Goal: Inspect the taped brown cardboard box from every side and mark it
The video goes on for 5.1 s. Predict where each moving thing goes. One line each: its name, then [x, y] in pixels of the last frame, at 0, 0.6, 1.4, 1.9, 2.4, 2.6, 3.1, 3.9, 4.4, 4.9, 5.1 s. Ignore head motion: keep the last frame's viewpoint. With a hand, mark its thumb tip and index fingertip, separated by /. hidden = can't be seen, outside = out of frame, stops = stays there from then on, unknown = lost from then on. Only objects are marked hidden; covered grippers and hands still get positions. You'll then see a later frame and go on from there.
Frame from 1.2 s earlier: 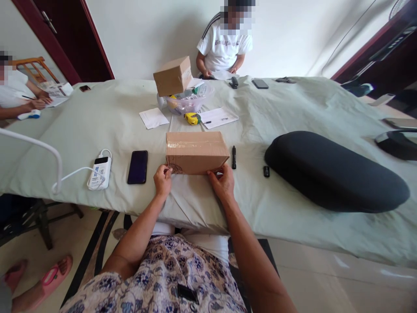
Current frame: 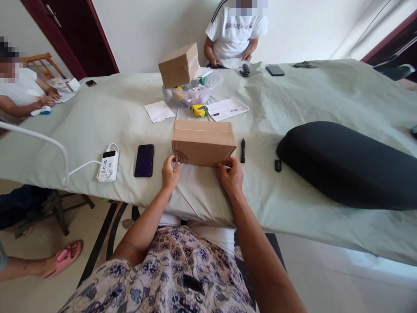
right hand: [220, 165]/[223, 157] [223, 168]/[223, 158] [282, 183]/[282, 181] [269, 183]/[267, 179] [268, 182]/[266, 179] [268, 182]/[266, 179] [267, 182]/[265, 179] [267, 182]/[265, 179] [267, 182]/[265, 180] [231, 161]/[229, 158] [195, 163]/[192, 160]

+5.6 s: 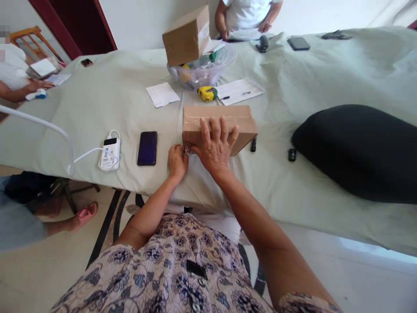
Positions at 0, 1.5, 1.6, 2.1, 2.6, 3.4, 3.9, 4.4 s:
black marker pen: [254, 142] [231, 172] [212, 168] [205, 164] [243, 165] [260, 162] stops
dark smartphone: [147, 148] [147, 148] [147, 148] [147, 148] [147, 148] [158, 149] [157, 148] [163, 154]
left hand: [185, 155]/[186, 151] [180, 154]/[178, 143] [180, 154]/[177, 143] [173, 152]/[170, 144] [151, 157]/[149, 149] [145, 148]/[145, 148] [148, 145]/[151, 149] [152, 151]/[156, 150]
right hand: [194, 142]/[200, 120] [225, 174]/[229, 173] [209, 171]/[210, 169] [198, 164]/[198, 163] [230, 175]/[236, 164] [257, 166]/[263, 159] [171, 170]/[175, 158] [166, 172]/[171, 157]

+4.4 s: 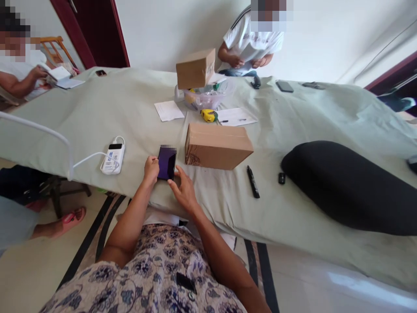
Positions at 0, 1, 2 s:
dark smartphone: [166, 163] [199, 179] [158, 160]
left hand: [156, 159]/[159, 158] [184, 179]/[183, 175] [164, 152]/[157, 139]
right hand: [168, 181]/[174, 167] [198, 204]/[198, 197] [226, 185]/[233, 178]

